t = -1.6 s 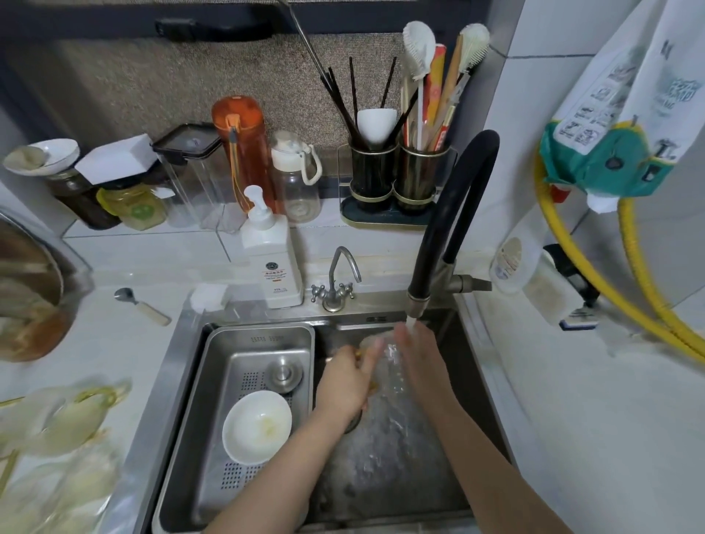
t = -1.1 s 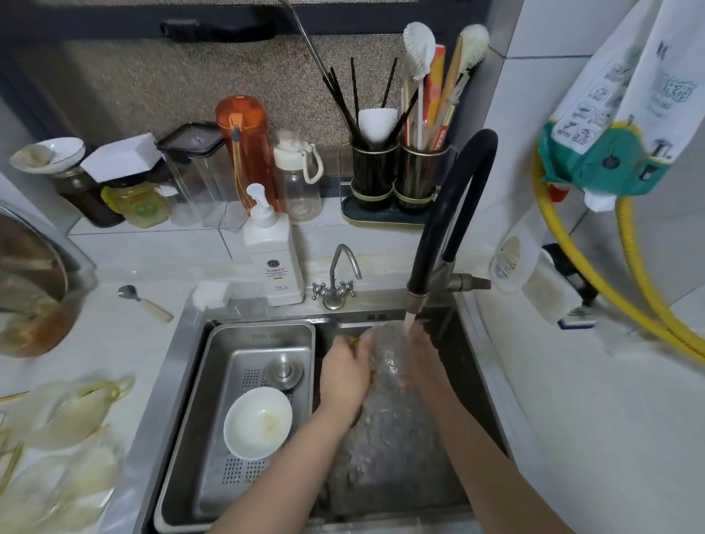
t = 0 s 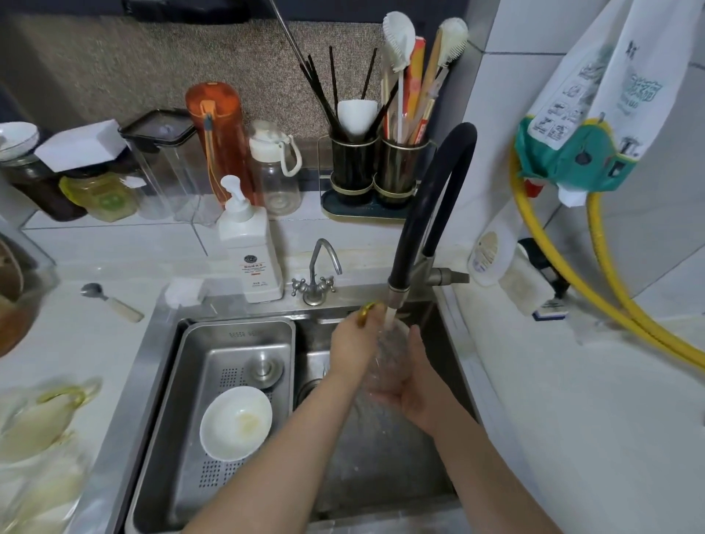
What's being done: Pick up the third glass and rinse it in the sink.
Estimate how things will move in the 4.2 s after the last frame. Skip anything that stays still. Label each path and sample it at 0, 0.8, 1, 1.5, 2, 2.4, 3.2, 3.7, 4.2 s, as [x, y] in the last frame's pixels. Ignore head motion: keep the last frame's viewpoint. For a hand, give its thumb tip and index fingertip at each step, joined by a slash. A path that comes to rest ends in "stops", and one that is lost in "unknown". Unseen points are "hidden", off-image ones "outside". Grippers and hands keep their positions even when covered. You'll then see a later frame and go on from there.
textured glass cup with yellow handle: [389, 355] [371, 350] [385, 355] [375, 346] [393, 334] [396, 329] [363, 390] [345, 423] [371, 443]
left hand: [381, 303]/[387, 324] [346, 311]/[366, 327] [378, 319]/[382, 332] [349, 342]/[346, 352] [367, 344]/[366, 347] [367, 341]/[368, 343] [344, 397]/[331, 406] [341, 436]/[323, 390] [360, 444]/[341, 406]
right hand: [411, 327]/[380, 336] [379, 333]/[379, 320] [384, 331]/[373, 329] [357, 373]/[378, 317] [428, 311]/[441, 284] [431, 287]/[443, 276] [368, 394]/[378, 375] [348, 450]/[354, 423] [377, 476]/[385, 403]

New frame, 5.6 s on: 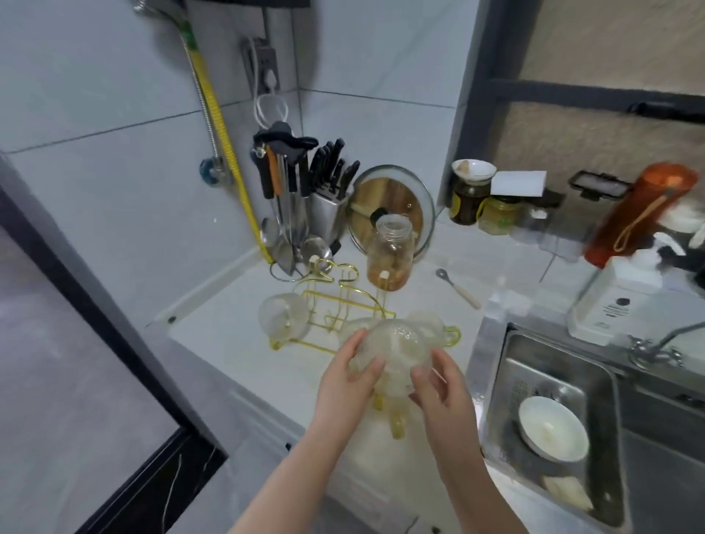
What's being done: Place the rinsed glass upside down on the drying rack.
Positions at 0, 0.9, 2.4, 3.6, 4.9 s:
textured glass cup with yellow handle: [394, 355] [299, 309] [291, 304] [266, 283] [272, 251]
gold wire cup drying rack: [336, 308] [336, 308] [347, 331] [320, 349] [317, 340]
textured glass cup with yellow handle: [284, 317] [284, 317] [271, 311] [285, 267] [352, 283]
textured glass cup with yellow handle: [358, 334] hidden [345, 332] [263, 326] hidden
left hand: [383, 356]/[369, 326] [294, 317]/[284, 306] [319, 264]/[303, 253] [307, 278]/[311, 273] [283, 267]/[287, 268]
right hand: [410, 365]/[425, 344] [322, 316]/[329, 318] [339, 283]/[348, 271] [320, 274]/[316, 272] [307, 272]/[303, 274]

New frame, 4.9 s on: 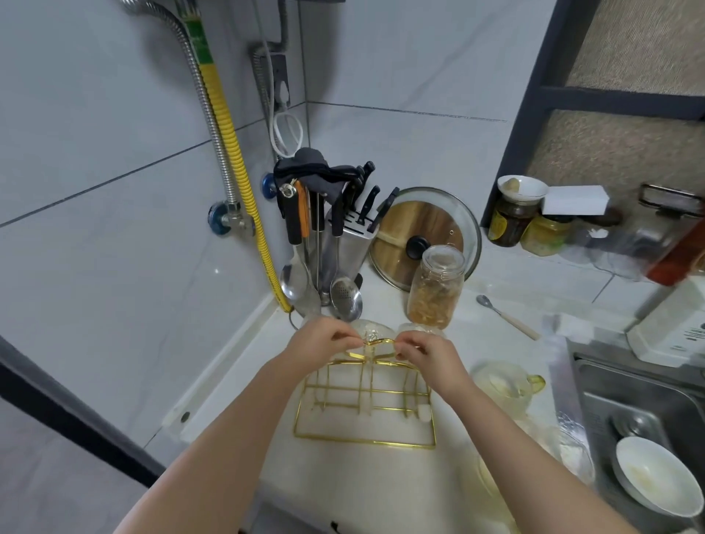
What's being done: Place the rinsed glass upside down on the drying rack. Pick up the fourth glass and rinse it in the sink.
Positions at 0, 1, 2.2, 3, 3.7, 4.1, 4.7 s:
textured glass cup with yellow handle: [369, 337] [365, 332] [460, 374] [460, 374] hidden hidden hidden
textured glass cup with yellow handle: [487, 480] [487, 480] [483, 475] [679, 465] outside outside outside
gold wire cup drying rack: [366, 394] [373, 388] [328, 375] [328, 375] [328, 375] hidden hidden
textured glass cup with yellow handle: [421, 336] [430, 342] [410, 350] [410, 350] [410, 350] hidden hidden
textured glass cup with yellow handle: hidden [315, 316] [420, 362] [420, 362] hidden hidden hidden
left hand: [362, 342]/[363, 340] [356, 326]/[354, 311] [501, 513]/[475, 443] outside/[703, 438] outside outside outside
right hand: [395, 346]/[392, 351] [400, 352]/[399, 339] [526, 518]/[527, 525] outside outside outside outside

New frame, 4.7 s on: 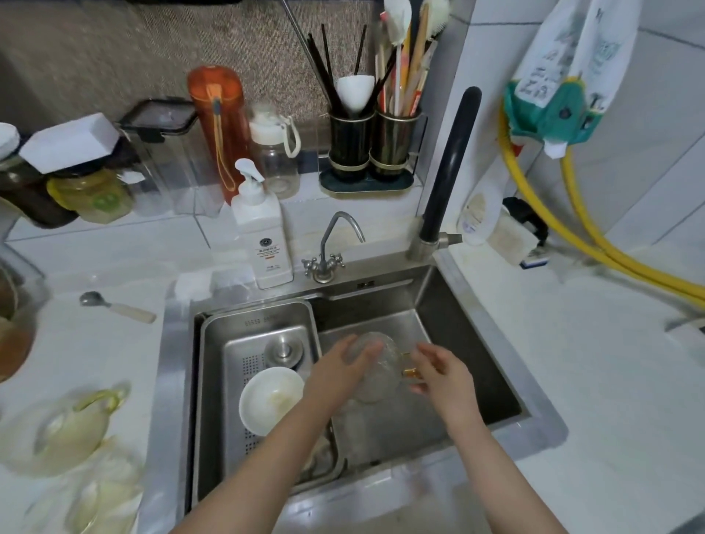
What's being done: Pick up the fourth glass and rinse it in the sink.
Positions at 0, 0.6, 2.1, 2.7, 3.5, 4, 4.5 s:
textured glass cup with yellow handle: [372, 368] [397, 350] [431, 287] [411, 289] [400, 298] [407, 299] [413, 306]
left hand: [383, 341]/[357, 332] [410, 344]/[365, 317] [461, 303]/[413, 262] [438, 307]/[395, 269] [420, 318]/[393, 279] [423, 321]/[402, 281] [430, 331]/[398, 289]
right hand: [414, 353]/[415, 343] [435, 343]/[434, 322] [458, 249]/[452, 251] [437, 272]/[428, 273] [430, 306]/[430, 300] [432, 312]/[434, 306] [442, 315]/[442, 308]

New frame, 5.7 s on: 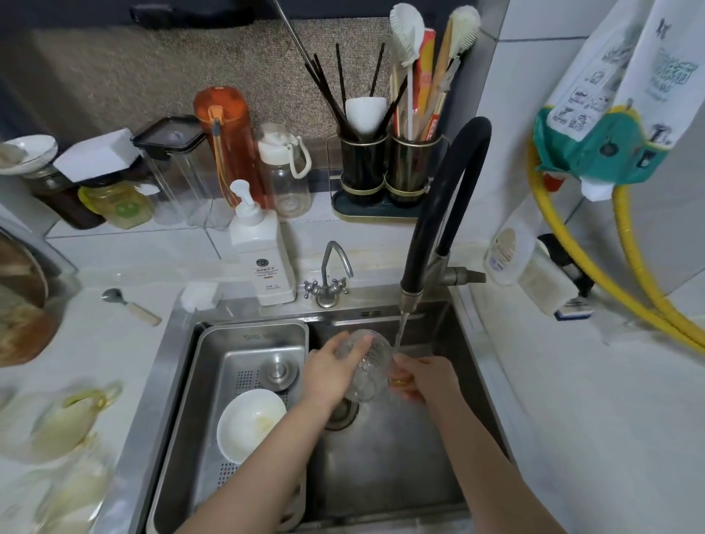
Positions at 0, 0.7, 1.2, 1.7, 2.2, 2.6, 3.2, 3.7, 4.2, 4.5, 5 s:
textured glass cup with yellow handle: [366, 364] [401, 356] [396, 364] [383, 358] [397, 363] [388, 356] [374, 367] [393, 352] [406, 361] [401, 357] [391, 356]
left hand: [373, 333]/[352, 330] [413, 397]/[386, 332] [393, 388]/[384, 336] [384, 357]/[366, 324] [395, 338]/[386, 362] [397, 326]/[399, 347] [379, 340]/[378, 355] [377, 331]/[390, 330] [401, 334]/[406, 345] [388, 336]/[400, 327] [380, 343]/[389, 328]
right hand: [395, 355]/[395, 370] [431, 366]/[432, 359] [428, 382]/[429, 373] [415, 357]/[415, 353] [414, 342]/[415, 341] [394, 347]/[395, 342] [389, 338]/[382, 325] [382, 346]/[396, 326] [396, 367]/[401, 358] [392, 335]/[395, 333] [382, 334]/[377, 336]

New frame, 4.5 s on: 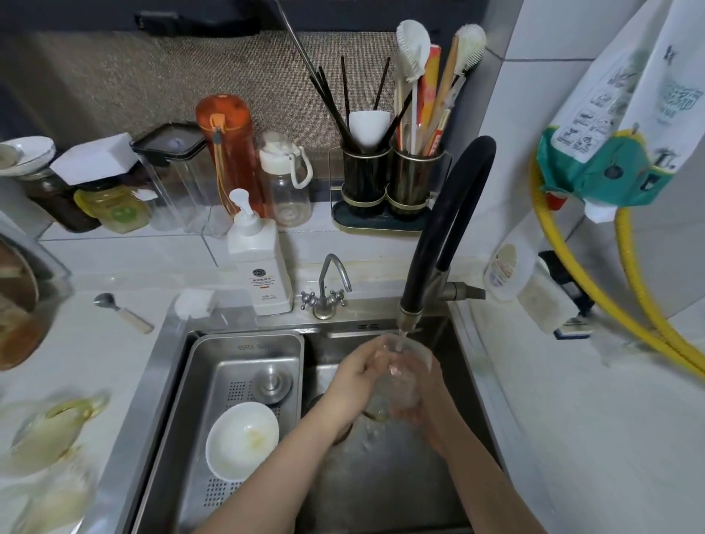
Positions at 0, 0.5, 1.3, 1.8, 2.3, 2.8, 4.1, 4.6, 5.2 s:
textured glass cup with yellow handle: [399, 374] [389, 374] [382, 363] [384, 368] [389, 364] [396, 367] [401, 365] [400, 366] [361, 409]
left hand: [387, 353]/[399, 344] [378, 360]/[388, 344] [357, 340]/[382, 354] [357, 346]/[363, 360] [371, 347]/[390, 351] [419, 396]/[380, 326] [428, 400]/[386, 333] [428, 397]/[391, 336] [395, 443]/[335, 353]
right hand: [391, 352]/[393, 349] [380, 351]/[375, 351] [378, 359]/[373, 348] [370, 378]/[371, 352] [393, 375]/[400, 350] [406, 367]/[410, 334] [457, 307]/[471, 288] [433, 328]/[447, 296] [332, 460]/[385, 386]

